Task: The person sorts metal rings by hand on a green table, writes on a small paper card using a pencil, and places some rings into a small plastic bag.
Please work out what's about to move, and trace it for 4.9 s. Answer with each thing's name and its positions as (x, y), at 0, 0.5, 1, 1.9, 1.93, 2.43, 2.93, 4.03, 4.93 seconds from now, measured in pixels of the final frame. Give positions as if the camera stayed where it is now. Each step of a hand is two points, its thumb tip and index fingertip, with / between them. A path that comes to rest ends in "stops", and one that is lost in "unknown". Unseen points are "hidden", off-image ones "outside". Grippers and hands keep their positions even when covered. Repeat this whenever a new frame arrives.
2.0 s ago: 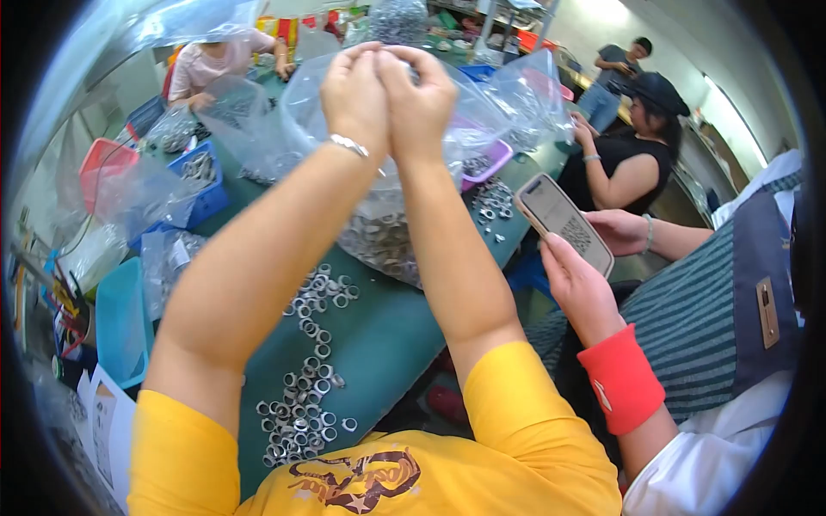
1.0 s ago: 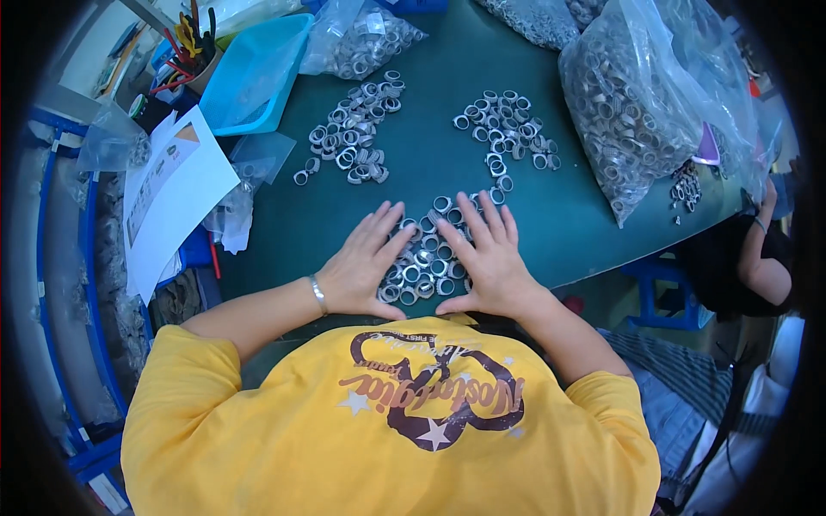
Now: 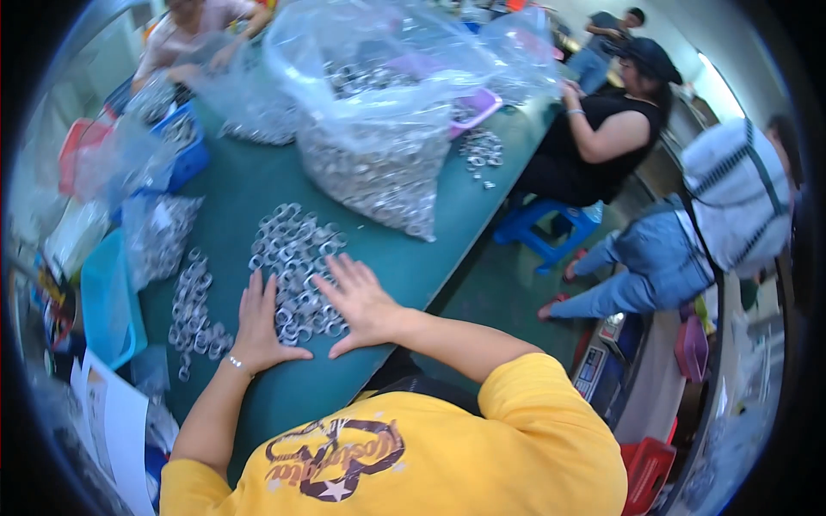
bunch of metal rings: (302, 307) (299, 296) (299, 297) (308, 280) (307, 278) (306, 273) (306, 277) (315, 276) (302, 271)
left hand: (310, 357)/(275, 277) (317, 313)/(292, 265) (279, 269)/(286, 255) (304, 271)/(300, 253) (308, 273)/(301, 253) (291, 261)/(298, 251) (294, 267)/(299, 266) (306, 265)/(304, 251) (288, 255)/(287, 241)
right hand: (335, 353)/(313, 278) (306, 340)/(293, 279) (310, 326)/(294, 283) (305, 301)/(316, 243) (306, 295)/(315, 244) (302, 286)/(309, 253) (297, 282)/(300, 256) (314, 271)/(314, 259) (295, 256)/(297, 250)

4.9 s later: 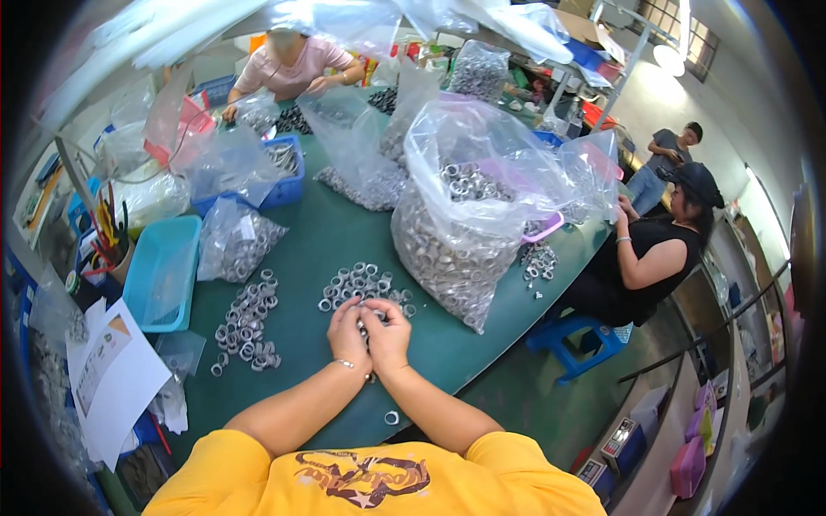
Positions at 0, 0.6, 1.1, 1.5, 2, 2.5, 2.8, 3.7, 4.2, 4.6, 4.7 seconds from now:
bunch of metal rings: (366, 325) (491, 118) hidden hidden hidden hidden hidden hidden hidden hidden hidden
bunch of metal rings: (363, 284) (363, 284) (363, 284) (369, 289) (366, 295) (369, 290) (357, 303) hidden hidden hidden hidden
small handful of metal rings: hidden (376, 356) (376, 356) (376, 356) (376, 356) (376, 356) (376, 356) (376, 356) (360, 372) (363, 364) (369, 356)
left hand: (355, 307)/(357, 296) (482, 100)/(485, 98) (339, 227)/(338, 223) (366, 282)/(357, 259) (365, 282)/(359, 259) (357, 277)/(357, 266) (341, 277)/(352, 271) (401, 168)/(408, 163) (349, 387)/(339, 361) (338, 388)/(331, 368) (334, 387)/(328, 370)
right hand: (362, 311)/(364, 307) (500, 114)/(500, 109) (396, 335)/(389, 296) (371, 327)/(375, 261) (368, 321)/(366, 261) (356, 301)/(360, 263) (354, 287)/(352, 275) (417, 271)/(408, 262) (385, 420)/(357, 387) (376, 387)/(357, 366) (372, 367)/(362, 355)

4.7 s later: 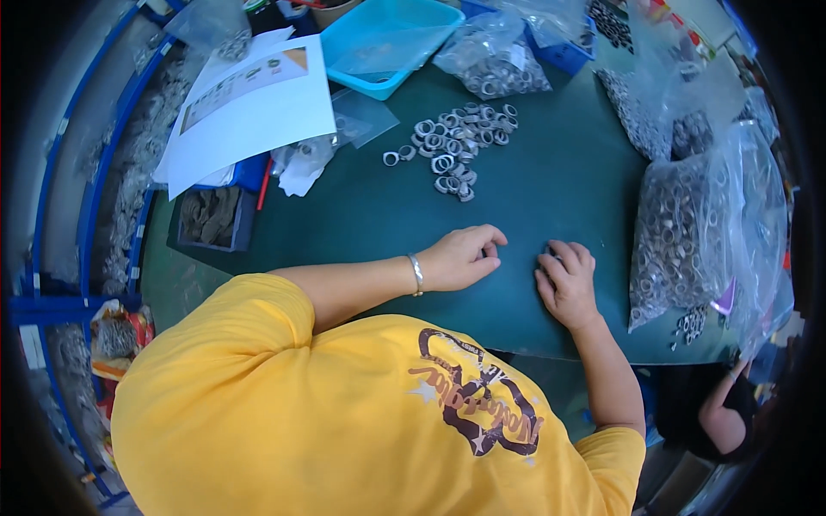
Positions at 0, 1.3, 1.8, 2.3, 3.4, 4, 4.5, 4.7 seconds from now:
small handful of metal rings: (552, 264) (684, 249) hidden hidden hidden hidden hidden hidden
pile of metal rings: (458, 144) (458, 144) (460, 140) (489, 186) (478, 169) stops
left hand: (497, 264)/(503, 243) (518, 228)/(530, 223) (423, 138)/(418, 117) (478, 213)/(493, 190) (419, 190)/(425, 172) (421, 193)/(427, 173) stops
right hand: (538, 274)/(543, 257) (699, 230)/(689, 226) (536, 160)/(536, 135) (496, 238)/(501, 205) (515, 265)/(525, 243) (509, 240)/(518, 211) (517, 211)/(516, 183) (515, 219)/(514, 203)

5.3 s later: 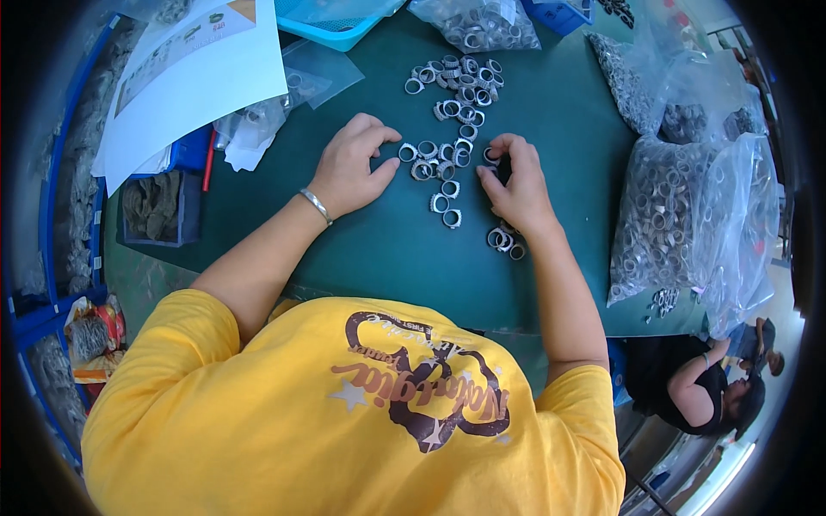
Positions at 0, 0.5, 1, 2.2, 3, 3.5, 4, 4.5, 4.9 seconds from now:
pile of metal rings: (452, 126) (452, 126) (454, 137) (468, 170) (482, 204) stops
left hand: (393, 160)/(396, 141) (391, 161)/(396, 141) (394, 161)/(398, 142) (426, 163)/(437, 137) (405, 163)/(408, 154) stops
right hand: (475, 171)/(488, 142) (483, 196)/(471, 179) (440, 201)/(451, 183) (453, 161)/(455, 145) (441, 135)/(445, 113) (482, 114)/(490, 103) (476, 118)/(490, 104) (463, 117)/(478, 106) (488, 97)/(492, 92)

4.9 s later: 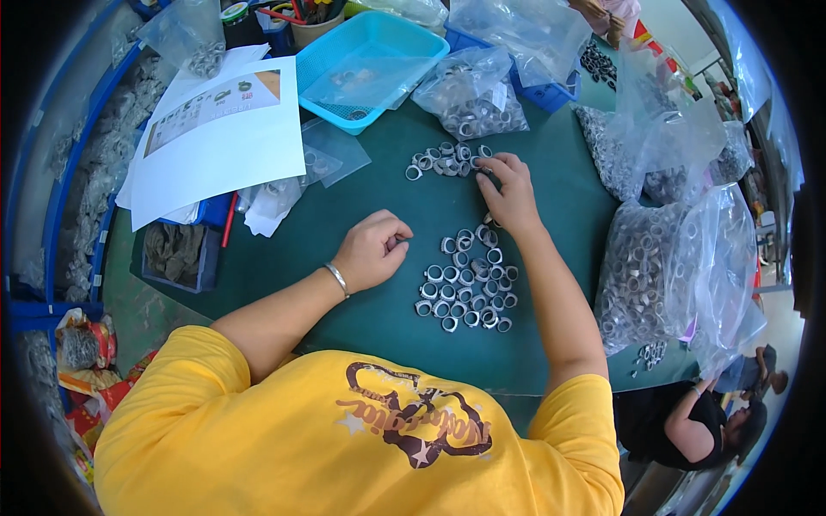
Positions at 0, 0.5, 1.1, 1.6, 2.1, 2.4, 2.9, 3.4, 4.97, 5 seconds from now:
red pencil: (228, 219) (228, 219) (228, 219) (228, 219) (228, 219) (228, 219) (228, 219) (228, 219) (391, 325) (391, 327)
small white paper card: hidden hidden (264, 218) (264, 218) (264, 218) (264, 218) (271, 210) (288, 292) (362, 289) (362, 289)
right hand: (479, 180)/(482, 175) (470, 169)/(478, 163) (488, 182)/(486, 176) (459, 171)/(462, 153) (481, 233)/(475, 216) (485, 243)/(479, 225) (391, 269)/(387, 260) (312, 261)/(300, 253) (379, 298)/(387, 295) (378, 298)/(386, 297)

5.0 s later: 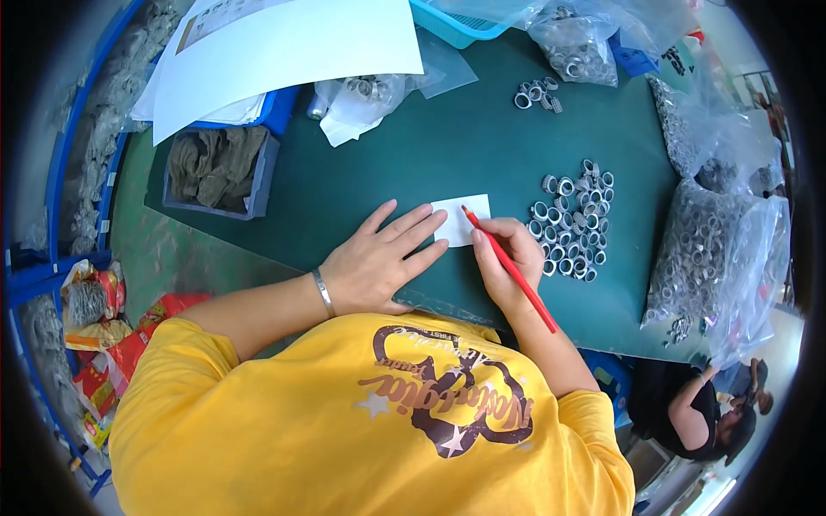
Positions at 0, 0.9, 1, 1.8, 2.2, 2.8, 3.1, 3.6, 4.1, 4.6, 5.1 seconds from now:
red pencil: (510, 267) (576, 258) (592, 211) (559, 117) (535, 117) (534, 268) (535, 266) (531, 266) (534, 263) (543, 273) (417, 176)
right hand: (479, 233)/(489, 231) (540, 201)/(538, 202) (572, 164)/(572, 157) (546, 105)/(545, 79) (535, 97)/(528, 85) (474, 232)/(486, 234) (482, 223)/(493, 226) (476, 225)/(486, 227) (478, 226)/(493, 239) (480, 238)/(493, 240) (479, 217)/(483, 168)

